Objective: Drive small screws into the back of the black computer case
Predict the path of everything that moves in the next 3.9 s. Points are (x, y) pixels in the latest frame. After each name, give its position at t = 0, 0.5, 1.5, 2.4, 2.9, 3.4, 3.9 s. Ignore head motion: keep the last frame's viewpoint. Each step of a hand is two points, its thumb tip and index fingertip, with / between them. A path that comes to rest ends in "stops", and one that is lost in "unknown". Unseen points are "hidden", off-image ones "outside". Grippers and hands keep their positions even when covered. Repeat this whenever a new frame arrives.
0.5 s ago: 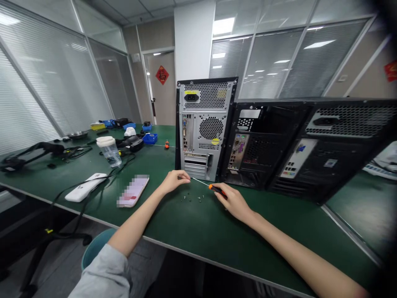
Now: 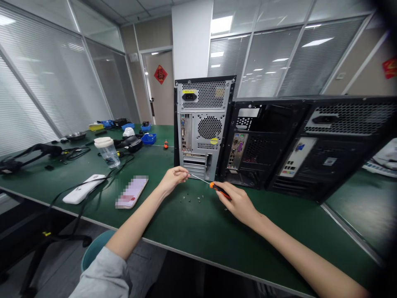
orange and black screwdriver: (213, 185) (212, 187) (212, 186) (228, 141) (224, 146) stops
small metal screw: (189, 173) (189, 175) (189, 172) (212, 126) hidden hidden hidden
left hand: (188, 174)/(188, 173) (187, 174)/(187, 173) (189, 173)/(188, 172) (177, 140)/(177, 134) (176, 140)/(175, 133) (178, 140)/(178, 132) (179, 135)/(180, 134)
right hand: (219, 194)/(213, 184) (218, 195)/(211, 186) (215, 193)/(211, 186) (232, 147)/(228, 140) (224, 153)/(223, 145) stops

